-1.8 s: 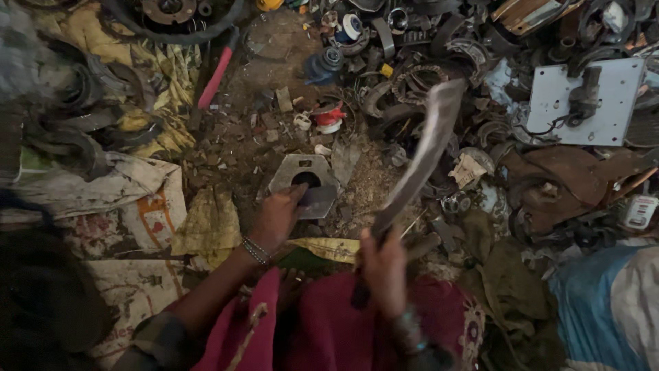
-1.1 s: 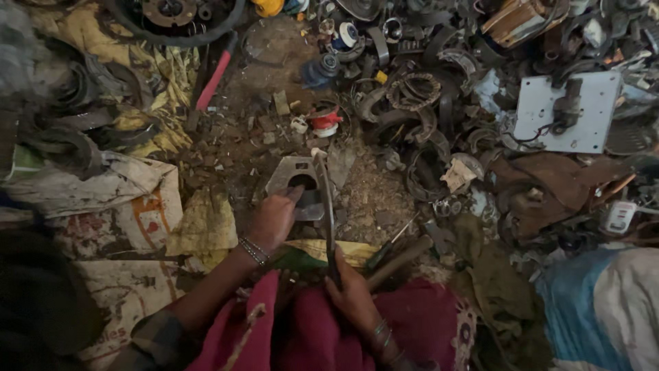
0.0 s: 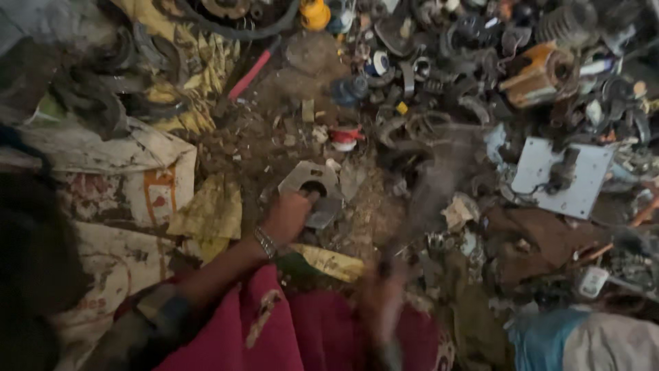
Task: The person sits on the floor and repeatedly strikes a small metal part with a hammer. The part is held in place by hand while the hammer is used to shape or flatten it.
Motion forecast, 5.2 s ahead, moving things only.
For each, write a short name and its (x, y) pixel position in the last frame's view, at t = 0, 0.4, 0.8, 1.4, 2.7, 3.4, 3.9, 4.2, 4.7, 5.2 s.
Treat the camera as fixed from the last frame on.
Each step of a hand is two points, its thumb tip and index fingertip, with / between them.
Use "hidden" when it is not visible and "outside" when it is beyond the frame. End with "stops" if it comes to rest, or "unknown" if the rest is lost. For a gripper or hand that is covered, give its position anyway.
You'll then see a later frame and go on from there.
long curved machete-like blade: (427, 201) (341, 227) (525, 318) (520, 318) (356, 218) (357, 217) (343, 218) (510, 239) (437, 192) (362, 204)
right hand: (390, 274)/(399, 272) (337, 272)/(343, 267) (425, 276)/(428, 270) (406, 258)/(416, 252) (348, 264)/(358, 264) (344, 262)/(352, 259) (346, 261)/(357, 254) (413, 261)/(422, 260) (383, 254)/(393, 253) (346, 267)/(355, 261)

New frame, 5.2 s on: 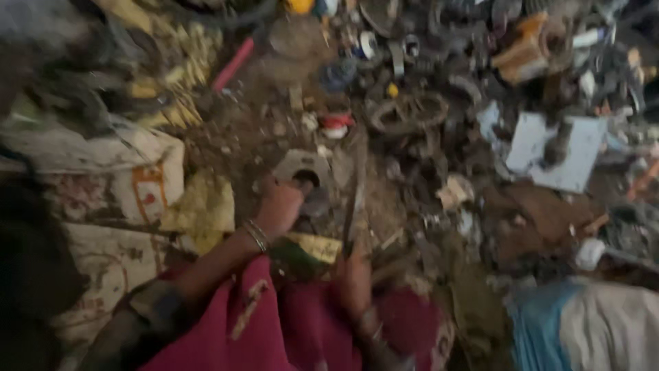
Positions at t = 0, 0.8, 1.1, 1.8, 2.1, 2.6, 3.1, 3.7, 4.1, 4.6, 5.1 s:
long curved machete-like blade: (356, 194) (533, 276) (338, 205) (386, 182) (506, 293) (521, 259) (424, 176) (409, 183) (344, 207) (363, 198) (526, 298)
left hand: (290, 203)/(295, 198) (300, 199)/(307, 188) (297, 200)/(304, 189) (293, 199)/(305, 187) (297, 203)/(306, 190) (297, 200)/(304, 187) (295, 204)/(308, 186) (295, 202)/(301, 196) (296, 197)/(307, 183) (299, 202)/(305, 193) (299, 204)/(305, 195)
right hand: (343, 258)/(352, 252) (426, 258)/(423, 251) (346, 247)/(351, 249) (356, 244)/(364, 244) (393, 245)/(400, 242) (418, 247)/(426, 238) (373, 242)/(381, 243) (377, 238)/(388, 239) (341, 255)/(353, 252) (355, 246)/(368, 238) (397, 239)/(406, 237)

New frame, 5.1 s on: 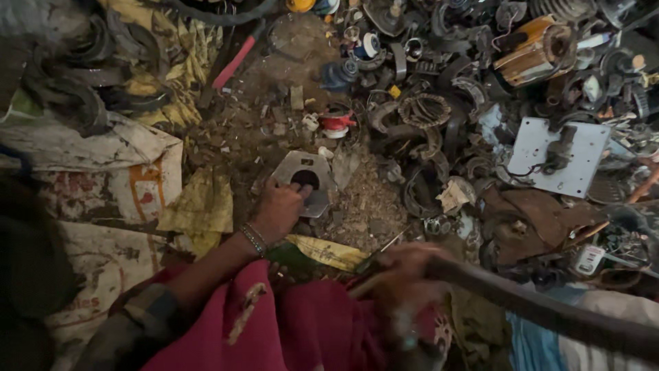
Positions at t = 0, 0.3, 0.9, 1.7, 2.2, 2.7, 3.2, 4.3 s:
long curved machete-like blade: (525, 301) (407, 194) (391, 194) (448, 190) (387, 191) (352, 216) (332, 213) (386, 199)
left hand: (299, 204)/(305, 196) (294, 206)/(281, 211) (288, 205)/(297, 185) (292, 205)/(300, 187) (291, 206)/(298, 189) (291, 202)/(296, 184) (293, 204)/(298, 196) (293, 202)/(298, 190)
right hand: (397, 240)/(405, 239) (362, 250)/(376, 246) (357, 249)/(365, 246) (376, 257)/(385, 248) (361, 256)/(372, 255) (336, 260)/(349, 247) (333, 258)/(342, 249) (342, 256)/(346, 255)

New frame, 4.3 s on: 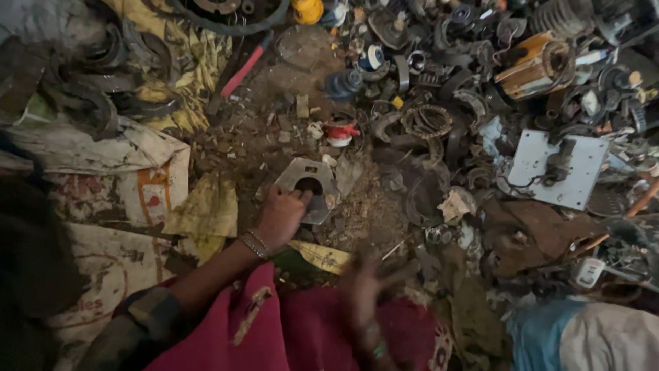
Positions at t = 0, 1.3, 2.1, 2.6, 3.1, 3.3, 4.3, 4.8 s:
long curved machete-like blade: (391, 206) (357, 219) (474, 223) (370, 210) (363, 218) stops
small curved metal brake shoe: (314, 207) (314, 210) (314, 203) (298, 194) (296, 208) (299, 205) (301, 206) (310, 205)
left hand: (300, 208)/(305, 196) (303, 212)/(309, 192) (293, 206)/(304, 191) (283, 213)/(284, 195) (295, 222)/(282, 212) (301, 218)/(298, 195) (315, 205)/(296, 186) (318, 197)/(302, 190)
right hand: (347, 262)/(351, 261) (344, 264)/(355, 260) (398, 257)/(412, 254) (349, 266)/(361, 259) (342, 260)/(345, 258) stops

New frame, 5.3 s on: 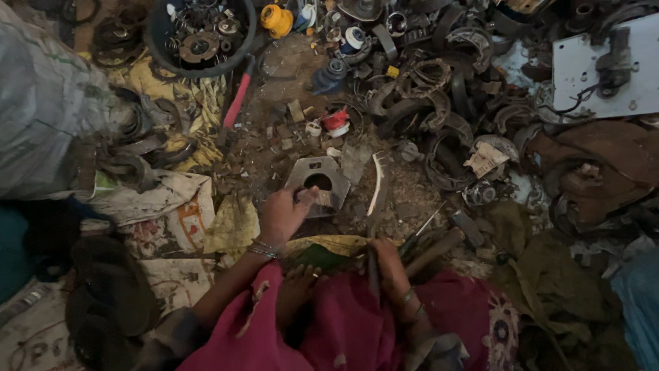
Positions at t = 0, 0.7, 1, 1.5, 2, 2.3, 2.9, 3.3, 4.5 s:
long curved machete-like blade: (374, 210) (382, 209) (398, 193) (501, 202) (431, 180) (364, 211) (357, 210) (550, 289) (369, 210)
small curved metal brake shoe: (313, 197) (323, 189) (330, 193) (333, 189) (336, 193) (332, 193) (330, 193) (336, 194) (330, 196)
left hand: (316, 191)/(301, 194) (316, 175)/(307, 200) (323, 182)/(312, 205) (326, 186)/(318, 205) (333, 192)/(318, 213) (324, 192)/(315, 205) (325, 197)/(314, 208) (323, 199)/(317, 207) (325, 190)/(315, 207)
right hand: (373, 237)/(363, 245) (367, 258)/(371, 246) (372, 268)/(386, 251) (401, 271)/(411, 257) (389, 269)/(388, 266) (378, 261)/(377, 258) (362, 268)/(369, 263) (406, 267)/(408, 258) (379, 264)/(387, 258)

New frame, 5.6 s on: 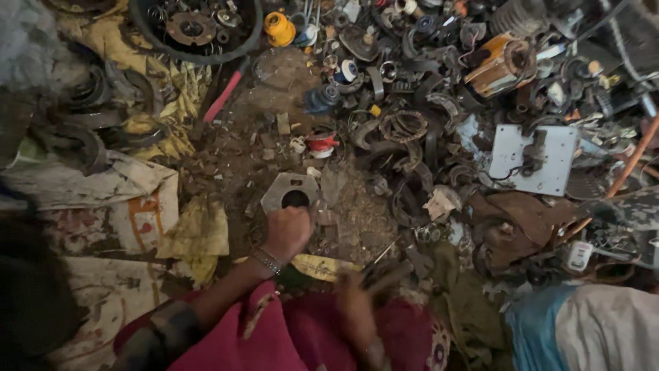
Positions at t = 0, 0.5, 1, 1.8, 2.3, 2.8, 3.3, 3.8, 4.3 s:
long curved machete-like blade: (358, 229) (478, 274) (525, 331) (378, 228) (344, 234) (334, 231) (360, 233) (484, 271) (526, 312)
left hand: (316, 216)/(303, 227) (309, 215)/(302, 222) (311, 218)/(300, 225) (310, 207)/(294, 225) (309, 218)/(294, 233) (308, 219)/(294, 231) (304, 225)/(295, 232) (301, 227)/(294, 229) (306, 223)/(294, 231)
right hand: (362, 278)/(367, 273) (382, 280)/(383, 279) (410, 299)/(393, 295) (355, 278)/(359, 281) (339, 285)/(343, 275) (340, 275)/(345, 270) (355, 277)/(359, 271) (378, 279)/(385, 268) (402, 283)/(401, 276)

